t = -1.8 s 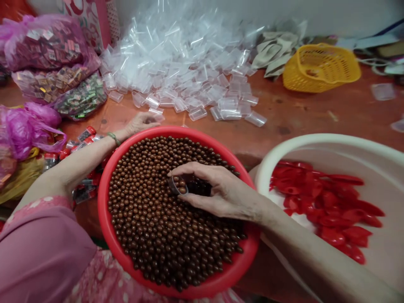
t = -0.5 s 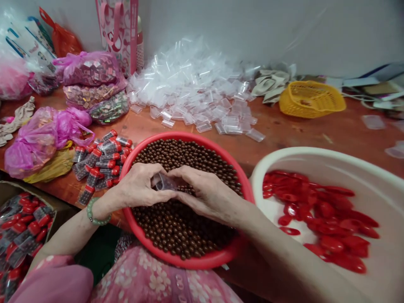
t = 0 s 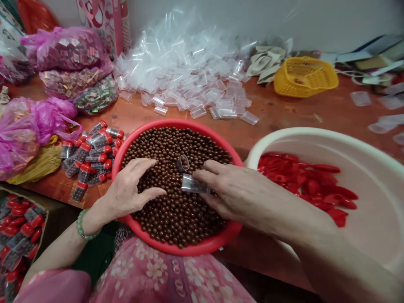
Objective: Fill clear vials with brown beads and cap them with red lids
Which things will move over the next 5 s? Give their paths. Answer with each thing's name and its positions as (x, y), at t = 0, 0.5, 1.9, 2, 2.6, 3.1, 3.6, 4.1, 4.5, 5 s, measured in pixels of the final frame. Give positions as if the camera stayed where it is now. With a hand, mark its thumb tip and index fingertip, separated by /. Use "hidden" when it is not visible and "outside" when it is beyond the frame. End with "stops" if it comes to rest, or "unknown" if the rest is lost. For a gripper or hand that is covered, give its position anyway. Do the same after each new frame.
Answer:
clear plastic vial: (194, 183) hidden (152, 172) (158, 179) (156, 173) (155, 176) (158, 183) (154, 183) (152, 183) (150, 183)
red plastic lid: hidden hidden hidden hidden hidden (226, 160) (175, 173) (176, 173) (171, 174) (168, 167)
left hand: (165, 191)/(160, 163) (170, 192)/(169, 166) (163, 181)/(159, 169) (168, 184)/(162, 175) (166, 183)/(164, 158) (160, 191)/(166, 165) (164, 200)/(171, 186) (161, 200)/(169, 178) (160, 198)/(166, 180) (159, 197)/(164, 185)
right hand: (202, 188)/(194, 188) (184, 187)/(176, 186) (269, 189)/(266, 190) (260, 189)/(260, 190) (284, 189)/(290, 187) (205, 165)/(204, 157) (163, 194)/(157, 176) (158, 191)/(170, 184) (157, 192)/(162, 183) (152, 183)/(159, 181)

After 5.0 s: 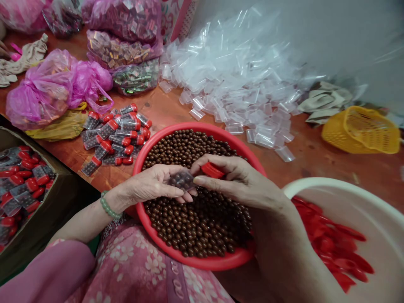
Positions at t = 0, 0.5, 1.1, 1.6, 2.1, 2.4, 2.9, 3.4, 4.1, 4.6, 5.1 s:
clear plastic vial: (181, 180) (181, 176) (183, 173) (185, 173) (192, 180) (191, 186) (193, 185) (193, 184) (190, 181) (194, 185) (107, 123)
red plastic lid: (213, 170) (221, 188) (228, 174) (202, 184) (228, 170) (205, 173) (204, 173) (203, 175) (198, 173) (203, 177) (119, 123)
left hand: (190, 198)/(196, 187) (190, 195)/(198, 176) (208, 190)/(194, 178) (205, 192)/(197, 179) (215, 194)/(203, 187) (216, 203)/(205, 196) (216, 199)/(199, 197) (216, 196)/(195, 203) (214, 191)/(200, 199) (225, 201)/(203, 200) (127, 134)/(124, 129)
right hand: (190, 181)/(191, 181) (201, 197)/(207, 195) (229, 176)/(227, 169) (210, 189)/(193, 181) (225, 171)/(233, 163) (205, 174)/(210, 168) (205, 175)/(210, 171) (184, 202)/(200, 172) (185, 191)/(195, 165) (182, 196)/(202, 160) (206, 177)/(213, 152)

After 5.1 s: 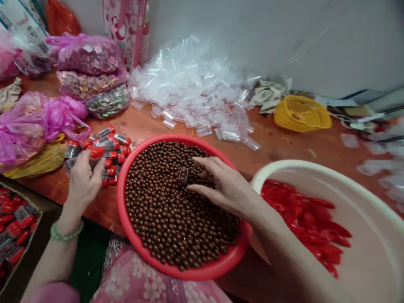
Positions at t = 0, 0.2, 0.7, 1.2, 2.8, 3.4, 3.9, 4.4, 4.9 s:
clear plastic vial: (183, 175) (184, 174) (192, 177) (187, 192) (179, 184) (180, 190) (170, 188) stops
red plastic lid: hidden hidden hidden hidden hidden (283, 221) (190, 207) (194, 193) (199, 191)
left hand: (105, 161)/(103, 156) (102, 151)/(97, 145) (141, 169)/(141, 156) (193, 204)/(199, 186) (189, 197)/(186, 179) (193, 209)/(187, 183) (195, 193)/(182, 187) (193, 193)/(188, 191) (189, 196)/(189, 191)
right hand: (185, 186)/(185, 162) (179, 181)/(176, 167) (186, 186)/(184, 167) (191, 204)/(180, 182) (273, 227)/(282, 236) (277, 219)/(273, 208) (192, 210)/(188, 212) (197, 200)/(193, 178) (194, 196)/(202, 190)

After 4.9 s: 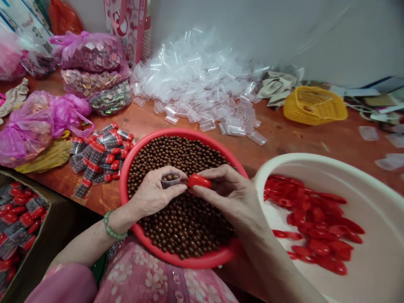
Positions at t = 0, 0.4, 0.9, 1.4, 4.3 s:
clear plastic vial: (170, 179) (179, 187) (178, 186) (175, 185) hidden
red plastic lid: (199, 182) (188, 176) (186, 177) (182, 178) hidden
left hand: (189, 186)/(189, 182) (199, 199)/(205, 187) (193, 197)/(202, 190) (199, 198)/(196, 197) unknown
right hand: (194, 186)/(202, 181) (188, 179)/(197, 176) (186, 182)/(190, 179) (171, 204)/(176, 169) (199, 137)/(191, 126)

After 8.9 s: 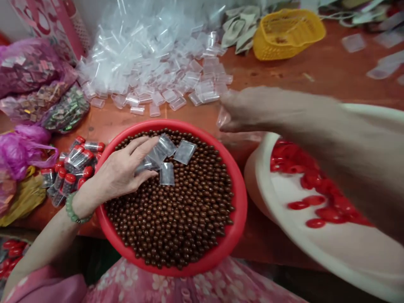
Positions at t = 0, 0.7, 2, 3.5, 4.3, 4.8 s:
clear plastic vial: (223, 118) (192, 189) (194, 223) (156, 206) (144, 207) hidden
clear plastic vial: hidden (148, 188) (191, 187) (191, 187) (191, 187) hidden
left hand: (154, 174)/(162, 140) (158, 202)/(160, 172) (166, 257)/(144, 203) (162, 218)/(159, 191) (153, 222)/(155, 189) (143, 235)/(169, 217)
right hand: (207, 122)/(221, 116) (180, 180)/(177, 176) (201, 231)/(191, 221) (156, 213)/(148, 200) (156, 218)/(142, 208) (144, 233)/(141, 232)

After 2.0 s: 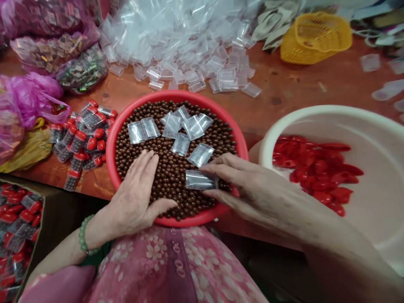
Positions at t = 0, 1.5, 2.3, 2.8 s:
clear plastic vial: (201, 180) (170, 160) (162, 155) hidden
left hand: (172, 201)/(158, 156) (175, 169)/(177, 144) (169, 166)/(172, 144) (164, 168)/(183, 166)
right hand: (206, 186)/(198, 178) (167, 168)/(161, 156) (172, 165)/(164, 150) (162, 172)/(159, 170)

